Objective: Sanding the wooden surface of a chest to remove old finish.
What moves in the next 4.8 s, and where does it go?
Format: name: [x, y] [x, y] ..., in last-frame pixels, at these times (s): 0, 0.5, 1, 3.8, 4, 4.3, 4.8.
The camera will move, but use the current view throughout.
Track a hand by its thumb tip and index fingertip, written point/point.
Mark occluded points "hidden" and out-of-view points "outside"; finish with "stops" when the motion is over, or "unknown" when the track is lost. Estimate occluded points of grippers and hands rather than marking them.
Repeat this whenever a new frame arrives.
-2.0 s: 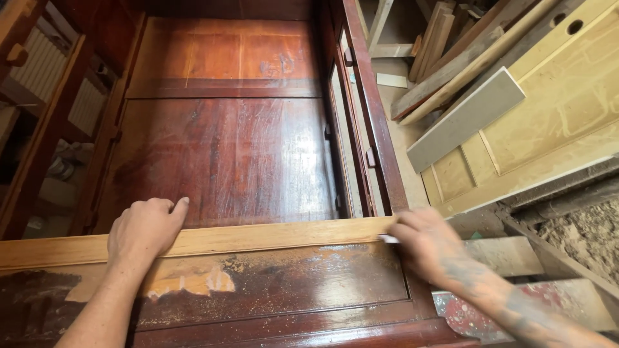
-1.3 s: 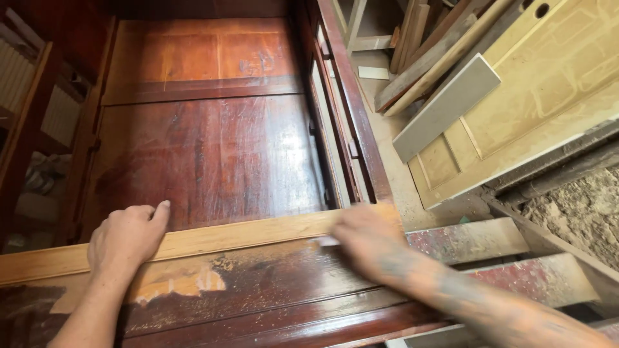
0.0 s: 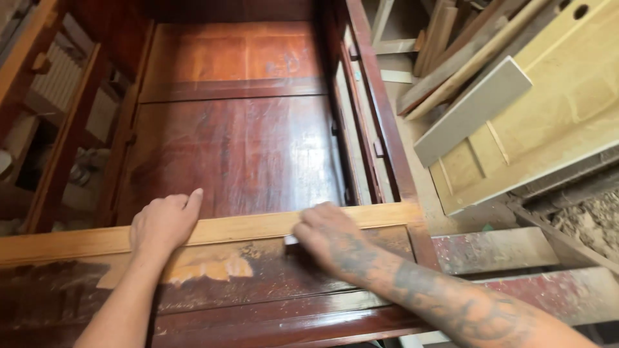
folded piece of sandpaper: [292, 241] [391, 233] [480, 226] [353, 288] [299, 303] [356, 286] [329, 283]
left hand: [200, 192]/[193, 213] [424, 214]/[397, 183] [311, 302]/[306, 304] unknown

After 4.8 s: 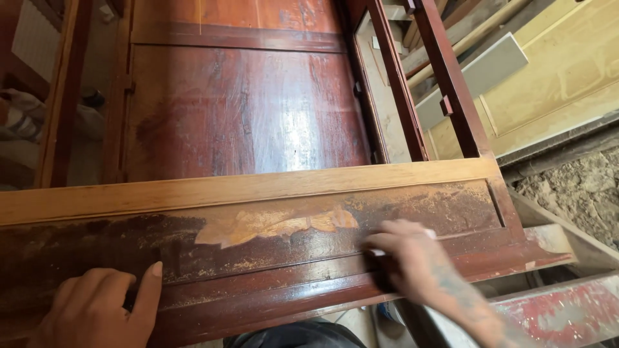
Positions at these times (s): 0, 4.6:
right hand: [383, 263]/[360, 248] [386, 264]/[375, 240]

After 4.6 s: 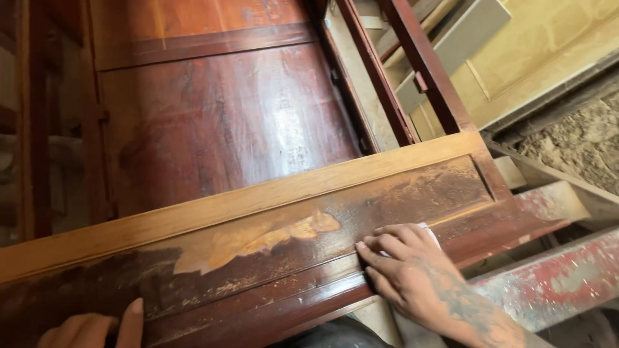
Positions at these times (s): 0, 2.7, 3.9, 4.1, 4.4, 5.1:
folded piece of sandpaper: [424, 233] [387, 257] [454, 298] [459, 206] [406, 209] [452, 201]
right hand: [377, 271]/[364, 247] [416, 250]/[379, 233] [440, 292]/[447, 225] [535, 223]/[533, 193] [530, 210]/[502, 214] [529, 217]/[511, 233]

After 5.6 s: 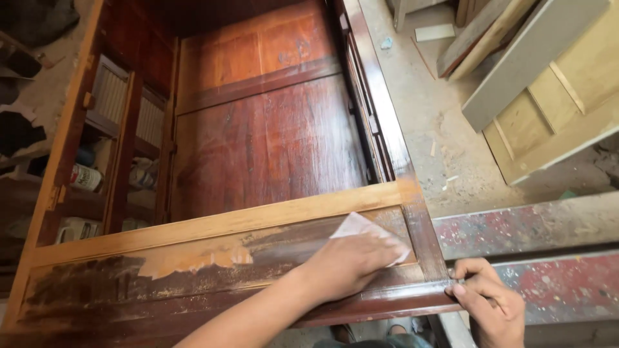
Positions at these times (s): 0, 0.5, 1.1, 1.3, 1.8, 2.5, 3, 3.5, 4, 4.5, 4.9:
folded piece of sandpaper: [368, 235] [347, 226] [273, 251] [349, 228] [375, 242] [261, 259] [270, 257] [293, 256] [323, 251] [366, 243] [293, 255]
left hand: [376, 266]/[390, 256] [345, 257]/[369, 245] [296, 277]/[313, 261] [360, 253]/[375, 241] [390, 275]/[406, 259] [294, 271]/[305, 249] [297, 276]/[311, 257] [316, 280]/[327, 265] [345, 277]/[361, 261] [375, 277]/[390, 254] [313, 276]/[319, 259]
right hand: [457, 285]/[451, 292] [464, 279]/[454, 278] [467, 283]/[454, 287] [464, 281]/[452, 287] [462, 283]/[452, 284] [472, 285]/[462, 283] [476, 285]/[463, 280] [474, 285]/[462, 279] [480, 282]/[469, 273] [484, 278]/[468, 277] [486, 275]/[470, 281]

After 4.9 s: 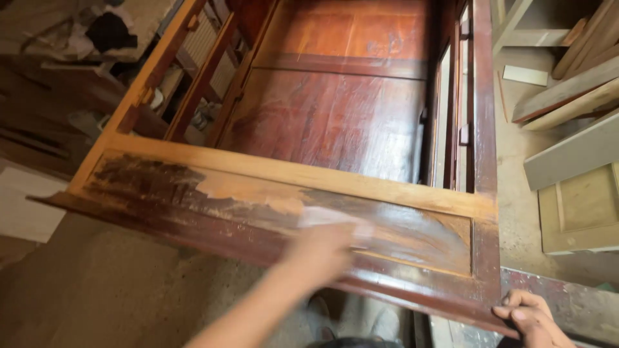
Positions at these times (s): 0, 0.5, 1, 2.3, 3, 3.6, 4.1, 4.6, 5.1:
folded piece of sandpaper: [334, 221] [375, 234] [397, 235] [359, 221] [293, 203] [307, 211] [346, 218] [364, 215] [418, 233]
left hand: [346, 247]/[356, 235] [380, 260]/[400, 251] [396, 260]/[410, 254] [371, 247]/[390, 239] [305, 231]/[316, 226] [321, 243]/[337, 235] [354, 245]/[366, 243] [366, 247]/[384, 237] [418, 263]/[430, 262]
right hand: [515, 311]/[495, 312] [520, 316]/[505, 309] [529, 317]/[515, 308] [520, 316]/[503, 306] [527, 319]/[509, 308] [528, 319]/[510, 310] [530, 322]/[513, 311] [528, 316]/[509, 310] [521, 320]/[503, 313]

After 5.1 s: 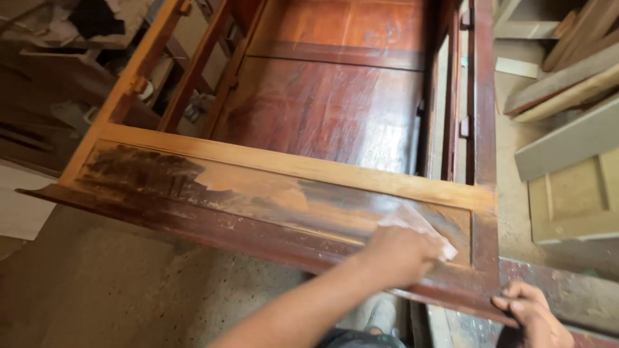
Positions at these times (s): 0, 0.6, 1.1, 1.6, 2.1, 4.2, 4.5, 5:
folded piece of sandpaper: [416, 228] [366, 212] [464, 255] [373, 262] [406, 228] [280, 195] [384, 217] [353, 211]
left hand: [416, 258]/[427, 257] [371, 239]/[378, 226] [454, 258]/[463, 256] [304, 233]/[314, 233] [243, 138]/[227, 156] [245, 135]/[233, 151] [245, 137]/[240, 159] [244, 136]/[237, 158]
right hand: [516, 311]/[499, 305] [512, 313]/[495, 304] [531, 314]/[515, 309] [374, 280]/[382, 252] [393, 241]/[396, 214] [294, 224]/[273, 192] [380, 238]/[377, 209] [341, 222]/[336, 200]

